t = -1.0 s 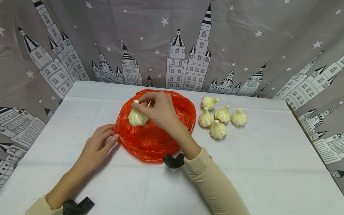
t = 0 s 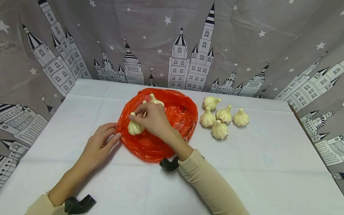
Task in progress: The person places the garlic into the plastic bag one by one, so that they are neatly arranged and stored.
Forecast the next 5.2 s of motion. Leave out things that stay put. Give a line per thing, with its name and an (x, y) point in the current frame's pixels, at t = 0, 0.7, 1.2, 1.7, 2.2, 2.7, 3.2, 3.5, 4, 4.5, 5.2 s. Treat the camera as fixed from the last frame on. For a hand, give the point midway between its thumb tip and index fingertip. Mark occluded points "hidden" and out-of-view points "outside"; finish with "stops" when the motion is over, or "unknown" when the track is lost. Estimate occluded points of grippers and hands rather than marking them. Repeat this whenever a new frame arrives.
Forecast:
right hand: (126, 117) (126, 119) (132, 109) (141, 109) (154, 111) (167, 114) (180, 114) (189, 114) (199, 111) (213, 111) (212, 118)

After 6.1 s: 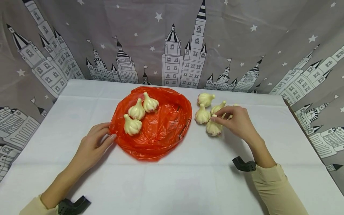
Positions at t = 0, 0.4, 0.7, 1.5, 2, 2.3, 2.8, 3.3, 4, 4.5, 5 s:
garlic bulb: (214, 127) (215, 125) (215, 125) (207, 118) (201, 114) (192, 109) (182, 102) (173, 98) (163, 98) (164, 104) (166, 105)
right hand: (207, 118) (208, 117) (209, 115) (201, 109) (194, 103) (187, 99) (177, 93) (166, 88) (156, 89) (155, 96) (156, 95)

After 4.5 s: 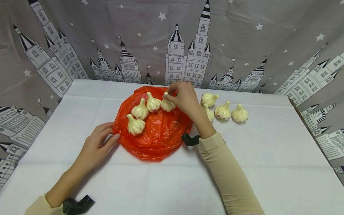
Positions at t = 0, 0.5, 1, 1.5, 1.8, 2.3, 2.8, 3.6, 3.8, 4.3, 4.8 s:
right hand: (159, 96) (159, 95) (164, 91) (171, 94) (180, 96) (200, 98) (222, 98) (251, 99) (245, 101) (233, 106) (233, 108)

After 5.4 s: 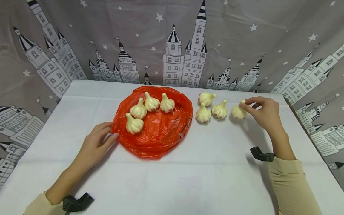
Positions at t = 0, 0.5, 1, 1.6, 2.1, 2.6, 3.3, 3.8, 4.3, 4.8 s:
garlic bulb: (239, 111) (239, 111) (235, 111) (222, 109) (215, 108) (198, 106) (175, 106) (153, 103) (153, 109) (154, 116)
right hand: (235, 103) (236, 103) (230, 103) (218, 101) (211, 100) (193, 98) (167, 97) (147, 94) (145, 100) (144, 108)

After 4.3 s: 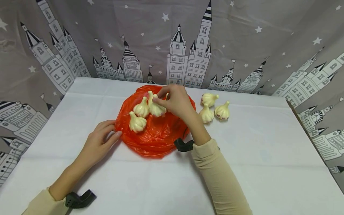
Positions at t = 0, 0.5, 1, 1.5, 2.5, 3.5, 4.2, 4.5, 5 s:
garlic bulb: (157, 107) (157, 115) stops
right hand: (149, 99) (147, 107) (147, 103) (153, 99) (174, 101) (223, 99) (225, 99) (220, 101) (219, 102)

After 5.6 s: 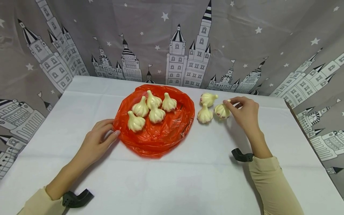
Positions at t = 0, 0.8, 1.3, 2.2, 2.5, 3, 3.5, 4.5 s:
garlic bulb: (222, 110) (222, 109) (221, 109) (219, 109) (218, 109) (209, 107) (195, 110) (163, 112)
right hand: (220, 101) (220, 99) (219, 100) (217, 100) (216, 100) (208, 98) (192, 101) (156, 104)

